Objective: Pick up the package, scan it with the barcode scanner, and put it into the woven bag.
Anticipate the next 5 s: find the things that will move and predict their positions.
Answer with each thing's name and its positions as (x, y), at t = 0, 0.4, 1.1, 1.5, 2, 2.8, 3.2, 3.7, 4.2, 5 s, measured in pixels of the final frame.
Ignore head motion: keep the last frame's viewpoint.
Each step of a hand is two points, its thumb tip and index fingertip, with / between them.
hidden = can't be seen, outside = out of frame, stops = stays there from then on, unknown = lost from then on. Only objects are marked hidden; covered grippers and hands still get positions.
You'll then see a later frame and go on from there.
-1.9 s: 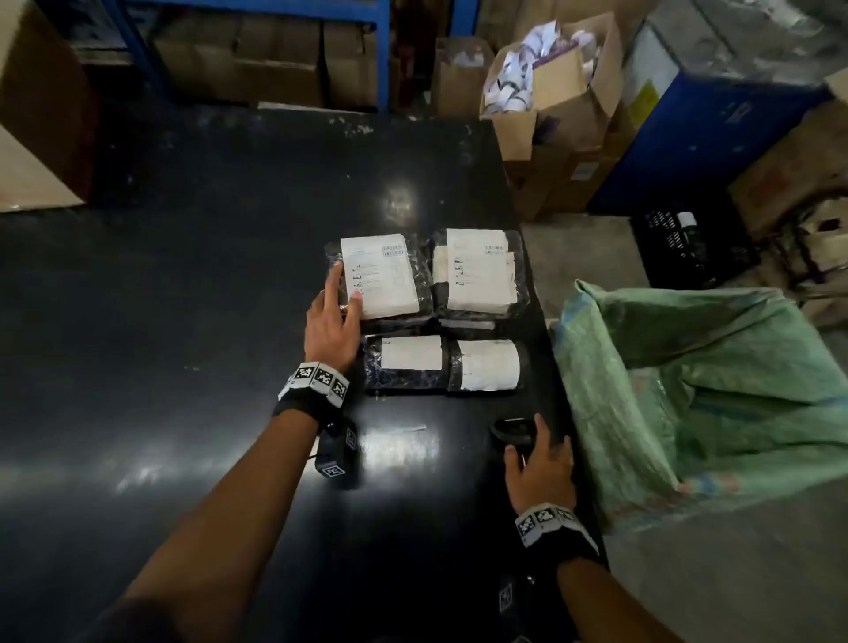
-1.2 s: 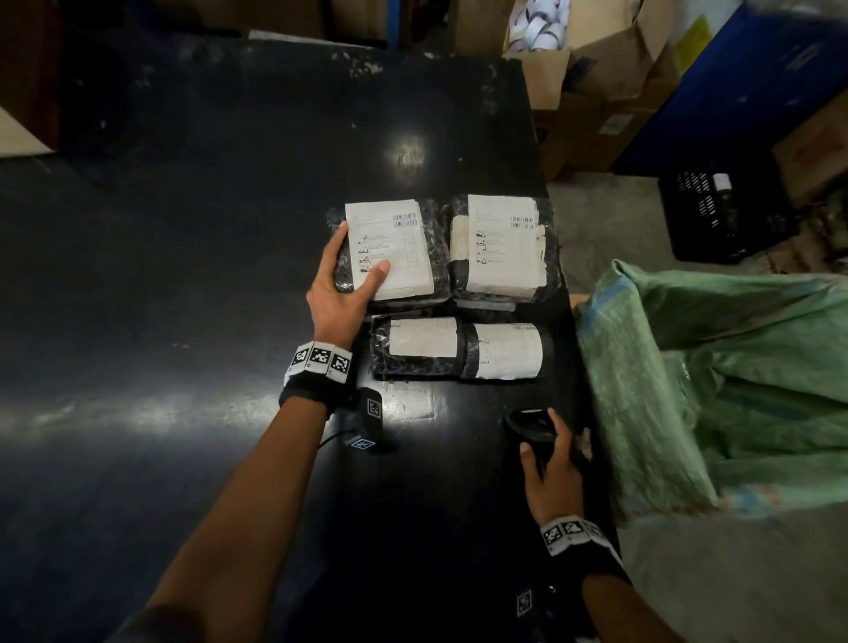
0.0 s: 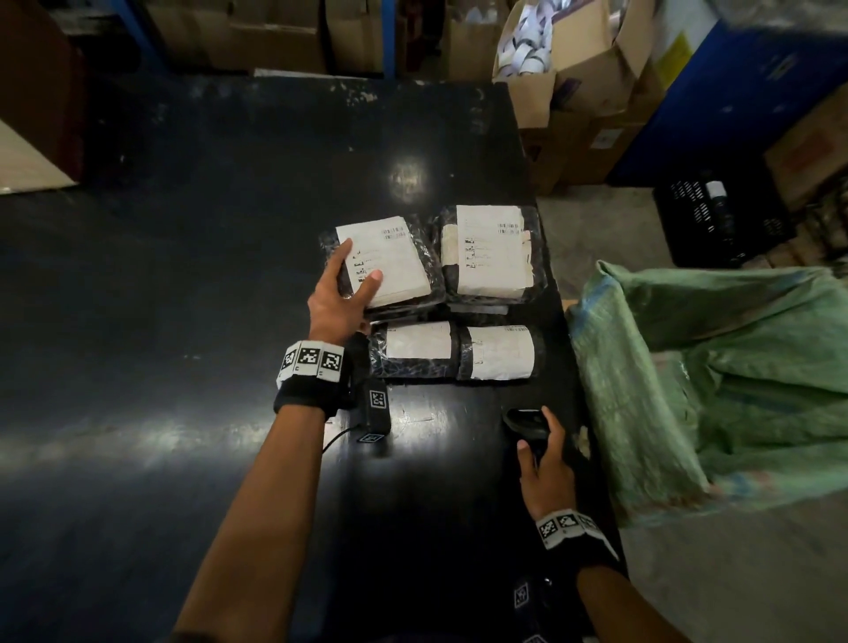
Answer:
black wrapped package with white label: (384, 262) (382, 266) (426, 259) (497, 281) (544, 287) (515, 270) (504, 269) (481, 332) (453, 405) (501, 434)
black handheld barcode scanner: (529, 427) (530, 423) (572, 382) (695, 392) (786, 389) (702, 308) (646, 294) (624, 400) (533, 461) (522, 473)
left hand: (378, 274)/(351, 245) (375, 288)/(352, 254) (416, 292)/(383, 237) (478, 315)/(440, 250) (534, 326)/(483, 252) (506, 308)/(462, 242) (497, 306)/(452, 239) (473, 364)/(424, 305) (447, 437)/(398, 381) (486, 469)/(432, 395)
right hand: (523, 444)/(545, 409) (525, 440)/(548, 409) (570, 414)/(616, 368) (731, 463)/(774, 374) outside (780, 413)/(827, 276) (706, 373)/(754, 258) (669, 466)/(697, 389) (543, 488)/(560, 449) (531, 494)/(553, 458)

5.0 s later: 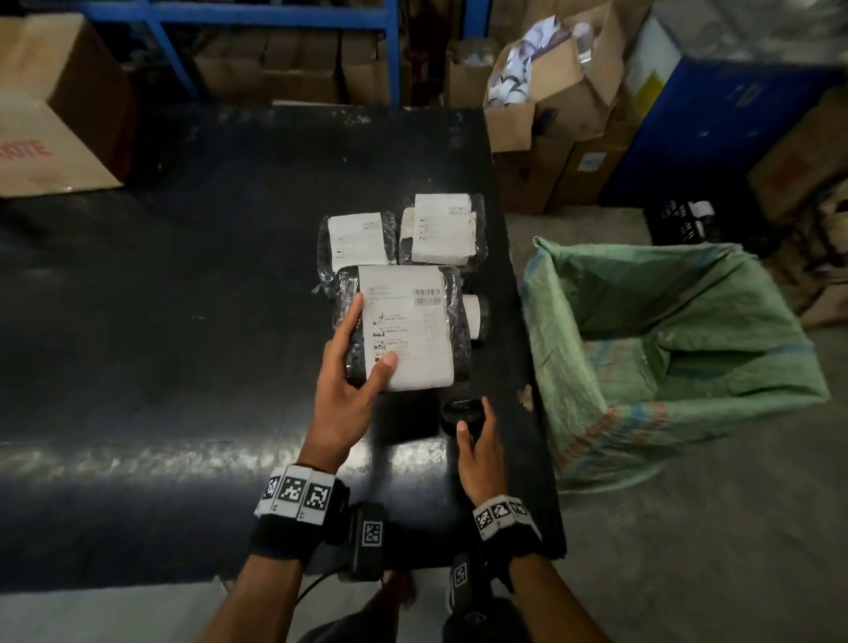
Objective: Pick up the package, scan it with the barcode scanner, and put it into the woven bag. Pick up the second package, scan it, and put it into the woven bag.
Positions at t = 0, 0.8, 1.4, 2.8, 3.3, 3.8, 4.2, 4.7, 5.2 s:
black wrapped package with white label: (403, 326) (550, 259) (707, 255) (604, 345) (580, 336) (566, 342) (555, 358) (561, 355) (583, 351)
left hand: (393, 354)/(356, 301) (530, 288)/(506, 222) (686, 277)/(656, 225) (573, 321)/(556, 290) (575, 322)/(557, 290) (578, 324)/(559, 289) (574, 325)/(557, 290) (577, 330)/(559, 289) (591, 307)/(555, 280)
right hand: (461, 421)/(485, 396) (596, 274)/(624, 222) (739, 268)/(765, 219) (627, 335)/(622, 312) (600, 325)/(596, 301) (584, 345)/(583, 319) (570, 362)/(575, 337) (575, 357)/(583, 332) (620, 299)/(619, 309)

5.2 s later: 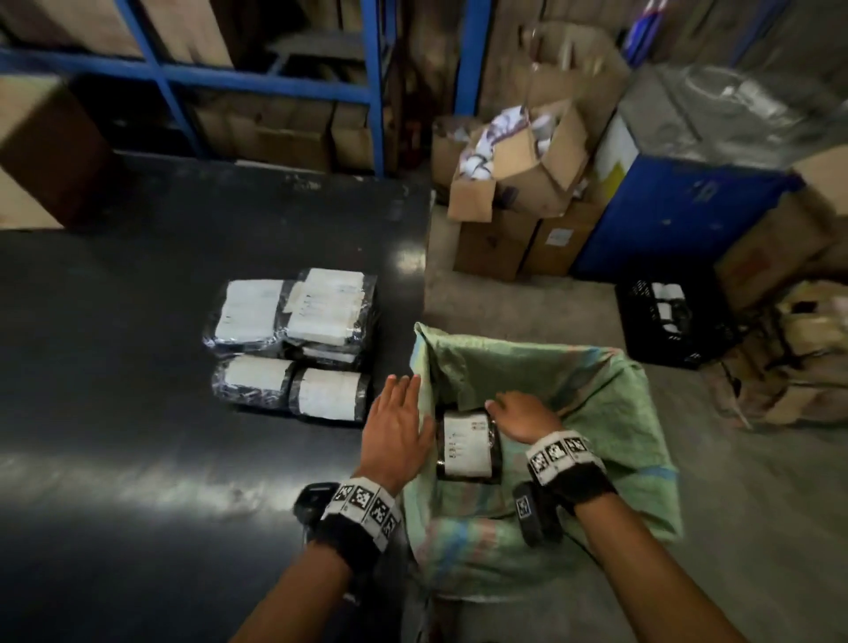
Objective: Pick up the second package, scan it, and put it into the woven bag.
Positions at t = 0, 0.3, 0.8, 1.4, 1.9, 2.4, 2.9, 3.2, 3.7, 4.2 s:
black wrapped package with layered white labels: (329, 308) (329, 308) (329, 308) (329, 308) (333, 306) (341, 308) (340, 315) (337, 317) (306, 317) (250, 289)
black handheld barcode scanner: (315, 504) (315, 504) (315, 504) (315, 504) (315, 504) (318, 505) (319, 504) (329, 492) (303, 396) (204, 321)
left hand: (431, 411)/(415, 374) (340, 376)/(332, 352) (282, 335)/(270, 306) (309, 311)/(302, 290) (318, 312)/(304, 290) (330, 320)/(314, 290) (331, 325)/(321, 298) (322, 331)/(313, 303) (285, 337)/(271, 295) (226, 324)/(202, 268)
right hand: (488, 399)/(497, 408) (421, 392)/(438, 374) (315, 465)/(350, 431) (290, 507)/(334, 472) (281, 505)/(331, 479) (289, 511)/(328, 483) (293, 510)/(333, 485) (308, 498)/(344, 474) (265, 420)/(328, 380) (158, 351)/(233, 293)

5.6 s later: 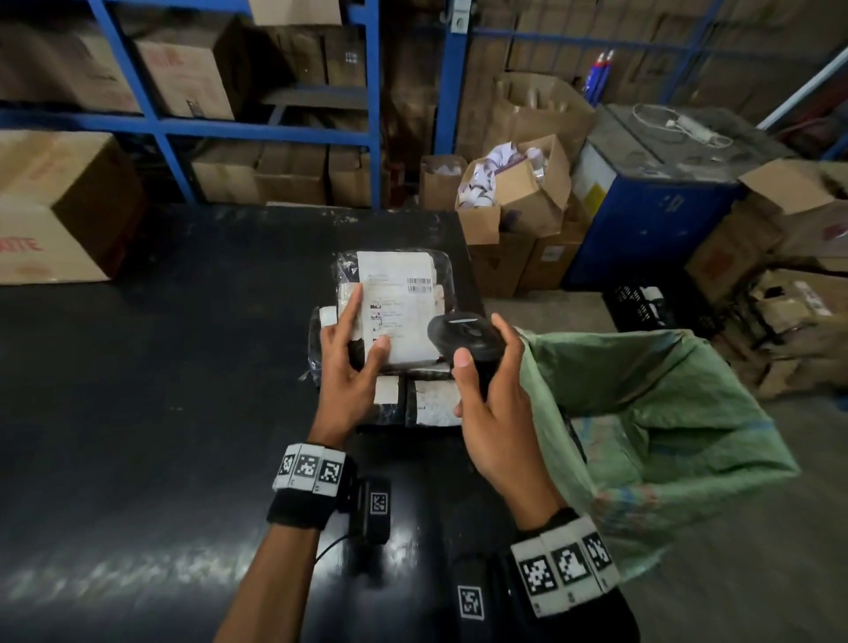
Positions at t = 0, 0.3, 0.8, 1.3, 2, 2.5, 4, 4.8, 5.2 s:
black wrapped package with layered white labels: (395, 308) (372, 329) (379, 355) (389, 359) (501, 322) (618, 310) (612, 415) (603, 431) (609, 426)
black handheld barcode scanner: (465, 338) (453, 418) (433, 485) (433, 496) stops
left hand: (385, 340)/(356, 291) (361, 359)/(332, 315) (368, 385)/(337, 341) (379, 389)/(346, 345) (487, 355)/(460, 302) (607, 335)/(576, 290) (554, 385)/(534, 358) (555, 390)/(537, 358) (552, 406)/(536, 357)
right hand: (463, 354)/(491, 312) (447, 430)/(470, 395) (424, 487)/(447, 462) (427, 492)/(453, 464) (536, 334)/(541, 290) (646, 322)/(648, 283) (629, 416)/(625, 392) (614, 444)/(622, 417) (628, 430)/(627, 406)

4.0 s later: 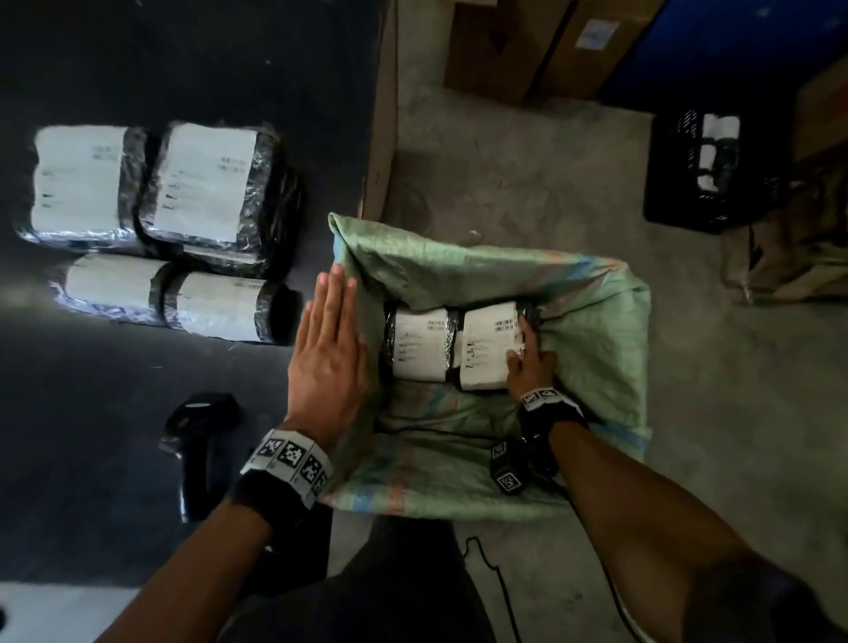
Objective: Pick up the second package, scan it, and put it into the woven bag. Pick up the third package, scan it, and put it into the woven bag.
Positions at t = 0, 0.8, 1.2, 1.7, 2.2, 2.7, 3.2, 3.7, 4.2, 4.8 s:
left hand: (356, 334)/(345, 283) (365, 337)/(351, 283) (357, 355)/(345, 284) (329, 335)/(323, 295) (9, 302)/(67, 280) outside (35, 214)/(10, 170) (50, 200)/(30, 161) (71, 226)/(28, 162) (58, 215)/(7, 141)
right hand: (513, 353)/(527, 319) (498, 368)/(526, 338) (513, 363)/(531, 331) (500, 327)/(496, 356) (220, 394)/(229, 416) (54, 422)/(122, 384) (134, 438)/(191, 393) (147, 451)/(184, 407) (147, 442)/(187, 407) (153, 438)/(190, 406)

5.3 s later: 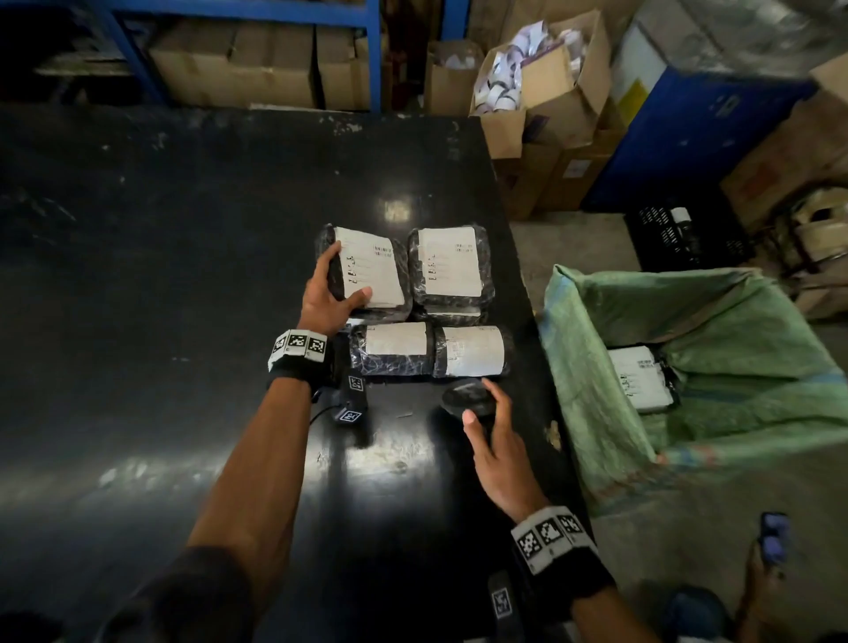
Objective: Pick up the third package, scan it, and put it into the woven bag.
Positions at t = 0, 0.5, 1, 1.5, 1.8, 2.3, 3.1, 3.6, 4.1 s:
black wrapped package with white label: (366, 269) (354, 238) (371, 221) (384, 228) (384, 230) (371, 236) (383, 282) (416, 296) (553, 286)
black handheld barcode scanner: (468, 400) (463, 285) (448, 214) (449, 214) (446, 218) (465, 268) (464, 424) (468, 435) (472, 436)
left hand: (368, 297)/(340, 251) (365, 281)/(313, 220) (380, 273)/(315, 199) (391, 284)/(324, 204) (393, 285)/(328, 207) (384, 288)/(320, 217) (391, 324)/(337, 265) (425, 343)/(367, 277) (559, 333)/(504, 259)
right hand: (467, 415)/(481, 382) (471, 308)/(491, 256) (464, 243)/(489, 163) (462, 239)/(488, 164) (462, 242)/(483, 172) (473, 288)/(491, 238) (462, 430)/(475, 403) (471, 436)/(485, 404) (623, 297)/(629, 249)

